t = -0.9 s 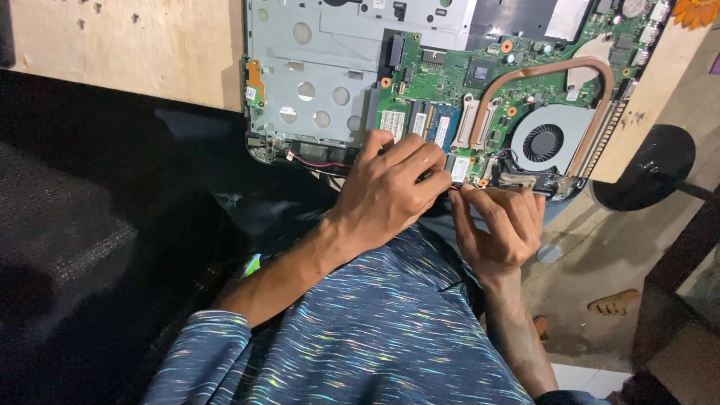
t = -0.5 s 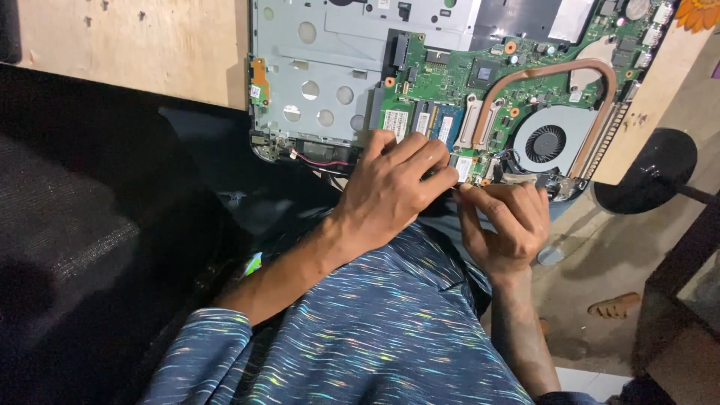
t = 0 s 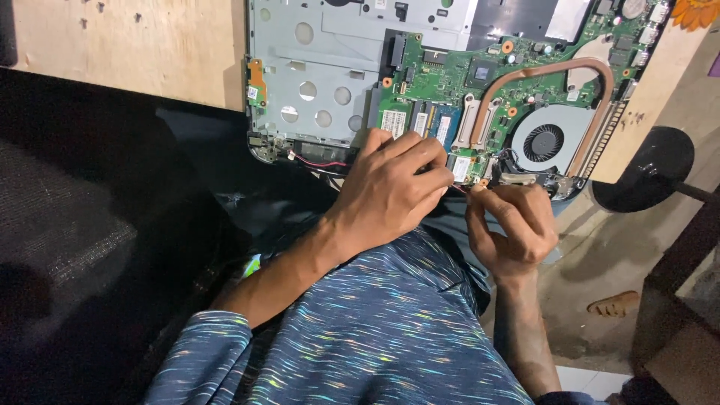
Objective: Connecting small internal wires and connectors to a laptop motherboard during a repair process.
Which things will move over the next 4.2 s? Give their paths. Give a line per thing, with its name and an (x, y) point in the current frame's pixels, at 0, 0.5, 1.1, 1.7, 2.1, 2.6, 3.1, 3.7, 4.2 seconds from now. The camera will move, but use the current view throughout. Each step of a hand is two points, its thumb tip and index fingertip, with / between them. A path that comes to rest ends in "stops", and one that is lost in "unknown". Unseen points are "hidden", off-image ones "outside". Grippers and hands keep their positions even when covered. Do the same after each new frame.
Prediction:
thin red, black and white laptop wires: (459, 188) (468, 190) (461, 185) (408, 182) (416, 181) (419, 176) (416, 178) (411, 181) (406, 180)
left hand: (448, 179)/(438, 182) (448, 179)/(442, 190) (434, 176)/(449, 177) (365, 206)/(369, 200) (400, 188)/(411, 187) (404, 178)/(410, 176) (396, 177)/(401, 177) (378, 176)/(382, 180) (369, 176)/(371, 176)
right hand: (478, 191)/(472, 190) (476, 206)/(475, 196) (467, 196)/(468, 188) (466, 187)/(469, 183) (469, 187)/(472, 186) (468, 186)/(468, 188) (472, 195)/(457, 185) (466, 192)/(463, 180) (463, 189)/(458, 185)

